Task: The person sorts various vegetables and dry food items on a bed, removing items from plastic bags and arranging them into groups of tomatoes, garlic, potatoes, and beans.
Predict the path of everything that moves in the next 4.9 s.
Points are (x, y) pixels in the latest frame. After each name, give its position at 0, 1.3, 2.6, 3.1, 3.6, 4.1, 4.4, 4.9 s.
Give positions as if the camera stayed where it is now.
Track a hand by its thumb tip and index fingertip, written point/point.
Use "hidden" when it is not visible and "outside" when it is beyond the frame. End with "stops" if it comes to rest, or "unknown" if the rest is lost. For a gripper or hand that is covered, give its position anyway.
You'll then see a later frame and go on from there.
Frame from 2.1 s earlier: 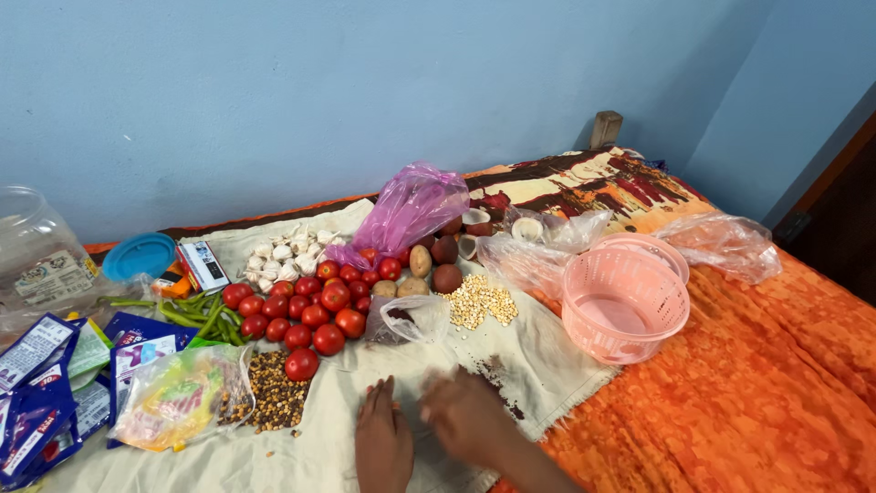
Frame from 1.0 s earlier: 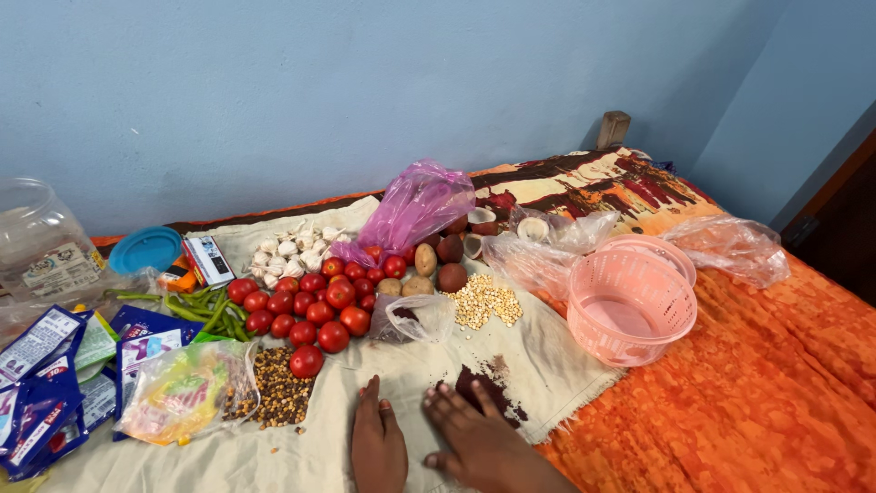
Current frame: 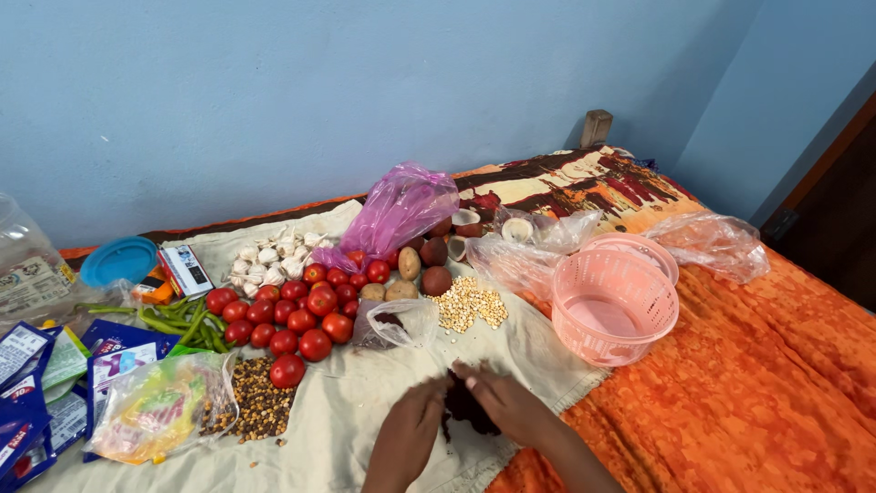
pile of tiny dark reddish-brown seeds: (465, 407) (466, 407) (465, 406) (467, 402) (469, 406) (483, 407) (471, 406) (471, 399)
left hand: (436, 401)/(443, 387) (423, 389)/(410, 368) (462, 408)/(445, 383) (471, 409)/(439, 380) (459, 414)/(414, 383) (507, 433)/(480, 382) (463, 412)/(417, 378) (500, 428)/(501, 417)
right hand: (471, 387)/(459, 370) (476, 390)/(460, 385) (471, 394)/(458, 390) (477, 378)/(462, 378) (483, 373)/(468, 372) (496, 366)/(477, 364) (485, 369)/(470, 367) (503, 360)/(483, 359)

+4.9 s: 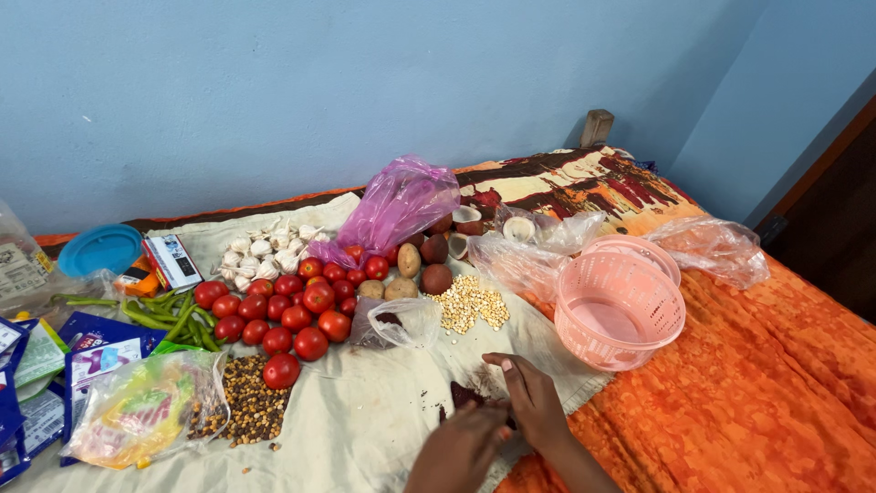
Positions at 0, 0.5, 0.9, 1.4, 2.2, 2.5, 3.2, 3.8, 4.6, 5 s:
pile of tiny dark reddish-brown seeds: (474, 403) (477, 409) (489, 408) (486, 406) (497, 409) (485, 406) (477, 414) (457, 404) (452, 398) (452, 398)
left hand: (504, 434)/(504, 421) (449, 407)/(410, 371) (511, 426)/(478, 377) (521, 436)/(482, 383) (489, 411)/(465, 366) (462, 402)/(424, 370) (442, 387)/(435, 362) (413, 340)/(392, 314) (401, 364)/(381, 310) (396, 374)/(374, 313)
right hand: (508, 363)/(487, 361) (494, 368)/(480, 370) (497, 366)/(481, 367) (494, 369)/(478, 370) (505, 367)/(496, 357) (495, 437)/(496, 414) (471, 440)/(451, 395) (467, 418)/(452, 411) (430, 323)/(423, 321) (391, 327)/(389, 324)

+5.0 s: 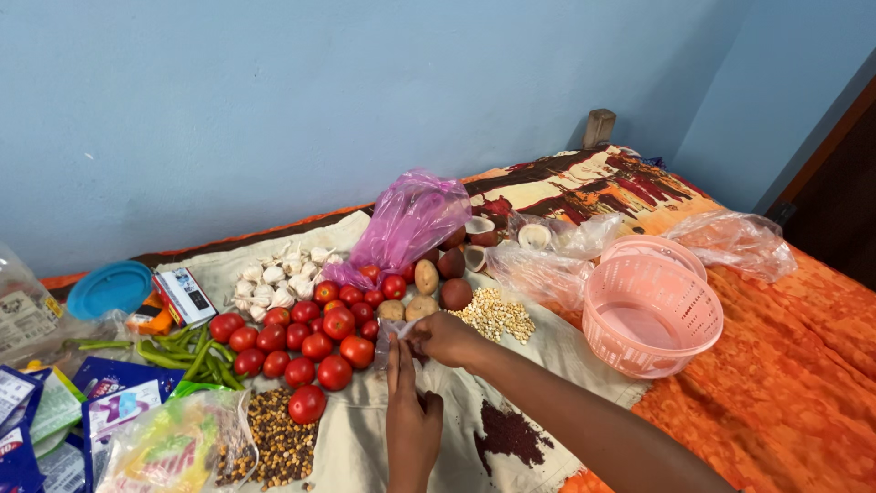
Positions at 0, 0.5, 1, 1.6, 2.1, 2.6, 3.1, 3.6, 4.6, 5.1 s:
small clear plastic bag of dark seeds: (405, 348) (421, 356) (417, 358) (437, 381) (425, 399) (436, 407) stops
left hand: (428, 399)/(400, 336) (434, 408)/(413, 337) (428, 373)/(415, 357) (385, 382)/(382, 367) (381, 398)/(379, 379) (420, 398)/(407, 389) (388, 382)/(385, 369) (418, 387)/(409, 384) (415, 448)/(409, 402) (409, 433)/(403, 390)
right hand: (416, 348)/(413, 344) (434, 351)/(423, 329) (456, 357)/(467, 322) (476, 342)/(465, 348) (454, 351)/(439, 352) (442, 377)/(457, 369) (446, 363)/(438, 362) (433, 377)/(426, 375) (460, 406)/(434, 376) (484, 414)/(476, 396)

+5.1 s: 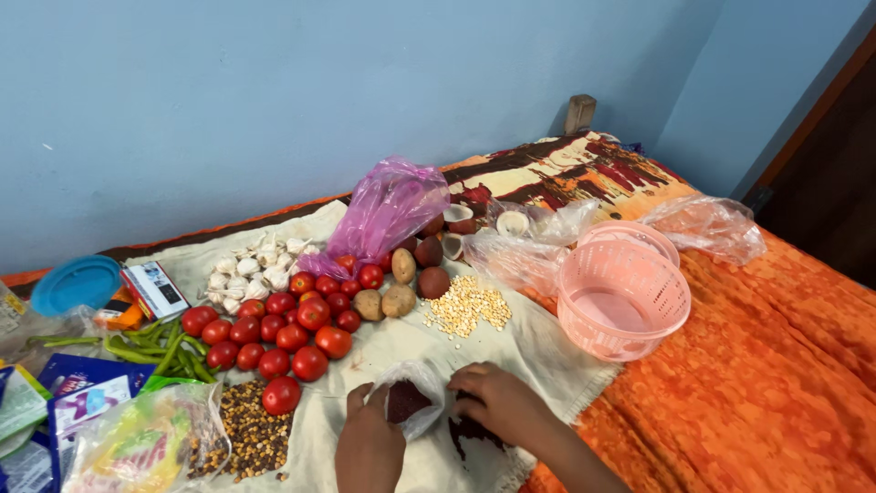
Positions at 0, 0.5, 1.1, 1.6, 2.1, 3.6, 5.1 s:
pile of tiny dark reddish-brown seeds: (474, 426) (486, 425) (494, 422) (501, 427) (489, 426) (482, 428) (481, 430)
left hand: (388, 428)/(383, 385) (413, 418)/(412, 396) (476, 432)/(475, 417) (479, 420)/(478, 407) (428, 398)/(427, 388) (401, 386)/(397, 380) (399, 404)/(393, 382)
right hand: (462, 407)/(455, 390) (492, 421)/(492, 408) (499, 425)/(487, 404) (500, 422)/(494, 410) (445, 390)/(440, 386) (498, 427)/(484, 417) (432, 367)/(425, 366)

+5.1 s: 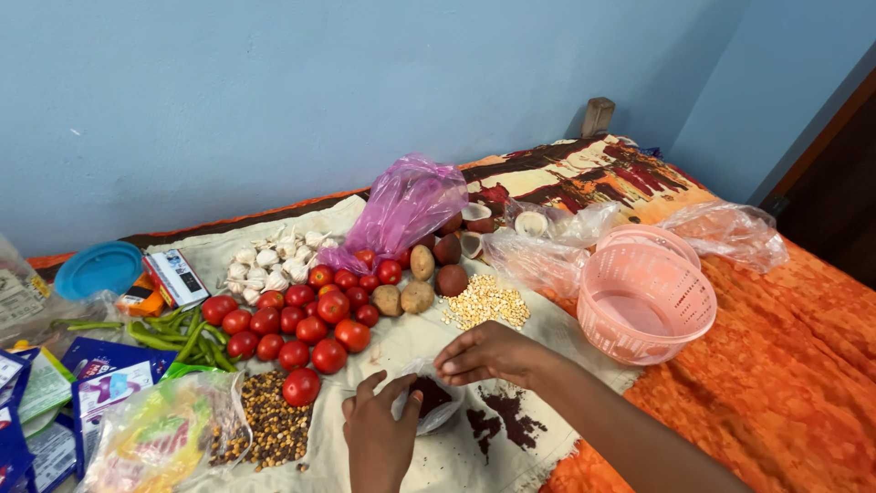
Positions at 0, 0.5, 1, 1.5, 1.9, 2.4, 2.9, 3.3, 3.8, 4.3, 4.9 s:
pile of tiny dark reddish-brown seeds: (504, 419) (504, 419) (500, 422) (487, 427) (492, 428) (485, 431) (499, 427) (499, 427) (499, 427) (489, 424) (486, 420)
left hand: (417, 398)/(411, 375) (406, 404)/(405, 384) (415, 404)/(406, 382) (417, 400)/(407, 382) (413, 407)/(407, 382) (411, 406)/(405, 383) (412, 407)/(405, 383) (413, 406)/(404, 383) (418, 416)/(408, 384) stops
right hand: (450, 362)/(442, 361) (426, 375)/(417, 374) (536, 444)/(527, 414) (510, 425)/(480, 405) (517, 453)/(484, 409) (514, 442)/(489, 420) (496, 383)/(491, 381) (436, 391)/(426, 388) (521, 404)/(518, 387) (493, 440)/(502, 393) (472, 471)/(474, 417)

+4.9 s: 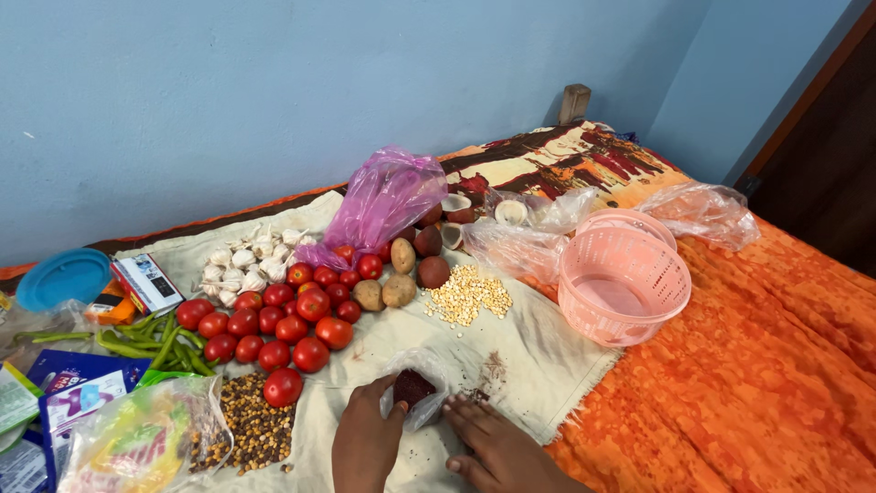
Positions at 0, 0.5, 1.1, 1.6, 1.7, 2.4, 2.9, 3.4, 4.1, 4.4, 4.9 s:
small clear plastic bag of dark seeds: (416, 388) (417, 389) (417, 388) (418, 389) (416, 388) (416, 388) (416, 388) (414, 387) (401, 380) (393, 377) (381, 355)
pile of tiny dark reddish-brown seeds: (468, 407) (462, 417) (459, 421) (457, 410) (457, 412) (456, 429) (452, 416) (448, 419) (445, 427) (438, 427) (438, 427)
left hand: (403, 405)/(390, 375) (402, 404)/(391, 376) (404, 405)/(391, 377) (405, 406)/(392, 376) (404, 403)/(390, 376) (405, 404)/(390, 375) (402, 404)/(390, 376) (395, 414)/(389, 374) (373, 390)/(366, 352) (375, 386)/(366, 343) (366, 373)/(345, 328)
right hand: (457, 458)/(457, 404) (452, 442)/(464, 383) (455, 467)/(469, 403) (447, 481)/(465, 412) (454, 475)/(466, 408) (447, 456)/(458, 396) (459, 477)/(468, 417) (464, 460)/(462, 408) (457, 451)/(460, 401) (430, 408)/(423, 381) (414, 350)/(398, 335)

